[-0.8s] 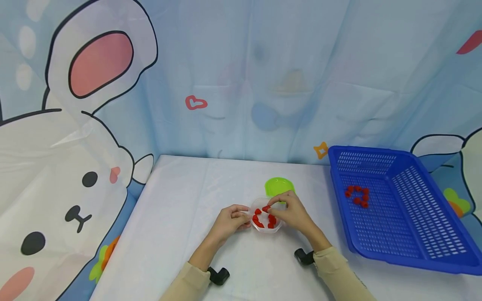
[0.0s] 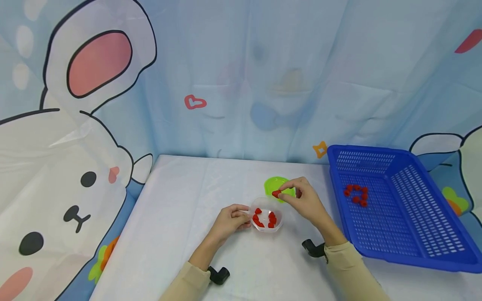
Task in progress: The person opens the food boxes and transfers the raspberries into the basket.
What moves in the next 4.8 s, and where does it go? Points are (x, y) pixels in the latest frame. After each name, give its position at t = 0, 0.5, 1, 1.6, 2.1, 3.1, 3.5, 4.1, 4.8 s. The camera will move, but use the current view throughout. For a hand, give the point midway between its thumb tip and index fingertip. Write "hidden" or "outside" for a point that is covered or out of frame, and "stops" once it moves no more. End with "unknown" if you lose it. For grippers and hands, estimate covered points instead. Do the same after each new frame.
red raspberry: (276, 193) (298, 177) (332, 164) (358, 161) (365, 166) (363, 188) (361, 194) stops
right hand: (292, 192) (314, 176) (347, 163) (371, 159) (379, 164) (374, 182) (371, 175) (343, 170) (296, 189)

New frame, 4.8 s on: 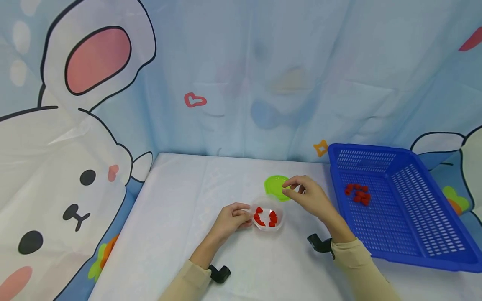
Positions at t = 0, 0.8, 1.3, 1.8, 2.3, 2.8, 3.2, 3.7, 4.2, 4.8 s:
red raspberry: (259, 210) (259, 210) (258, 210) (259, 210) (258, 210) (259, 210) (262, 207) (270, 201) (287, 193) (332, 176)
right hand: (296, 188) (277, 204) (273, 208) (274, 209) (274, 210) (274, 210) (278, 207) (286, 202) (303, 194) (347, 178)

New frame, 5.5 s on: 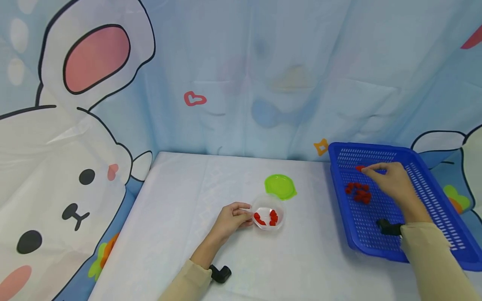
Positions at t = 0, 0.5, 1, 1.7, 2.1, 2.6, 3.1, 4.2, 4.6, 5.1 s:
red raspberry: (359, 168) (356, 186) (355, 189) stops
red raspberry: (256, 216) (256, 216) (256, 216) (256, 216) (256, 216) (256, 216) (257, 215) (261, 208) (270, 200) (281, 192)
right hand: (373, 170) (369, 189) (370, 185) (333, 176) (300, 190) (278, 205) (272, 210) (276, 207) (284, 200) (296, 192)

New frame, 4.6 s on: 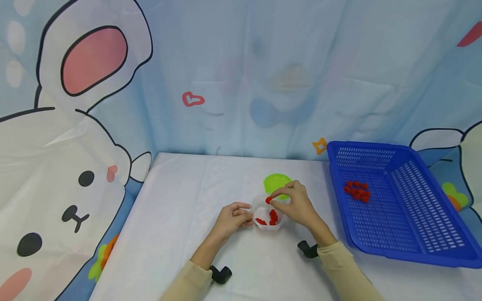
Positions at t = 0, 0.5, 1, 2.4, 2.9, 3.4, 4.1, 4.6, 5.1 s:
red raspberry: (269, 200) (280, 192) (303, 181) (370, 169) (375, 181) (374, 192) stops
right hand: (284, 199) (295, 192) (316, 182) (388, 170) (393, 182) unknown

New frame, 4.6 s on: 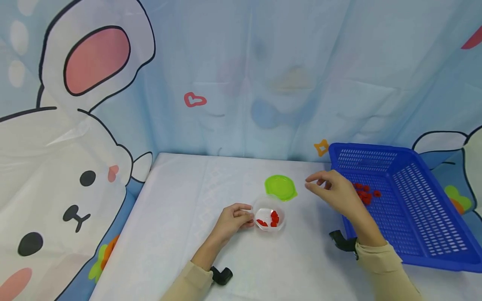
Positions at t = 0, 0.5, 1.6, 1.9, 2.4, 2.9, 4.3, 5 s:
red raspberry: (273, 224) (273, 224) (272, 224) (269, 222) (269, 212) (271, 202) (345, 163) (361, 173)
right hand: (317, 183) (288, 202) (285, 219) (282, 216) (282, 207) (284, 197) (358, 161) (374, 170)

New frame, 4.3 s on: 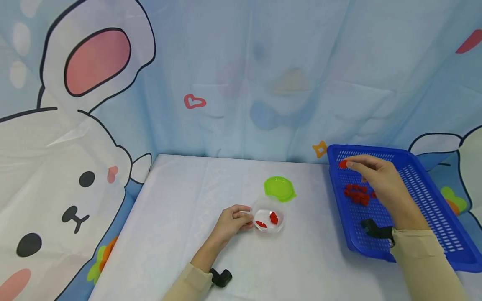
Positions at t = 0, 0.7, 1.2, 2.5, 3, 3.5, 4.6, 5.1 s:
red raspberry: (343, 164) (358, 174) (357, 185) stops
red raspberry: (264, 225) (264, 225) (264, 225) (264, 225) (264, 225) (263, 224) (265, 218) (270, 214)
right hand: (356, 162) (372, 171) (370, 180) (290, 193) (278, 211) (278, 221) (279, 215) (284, 210)

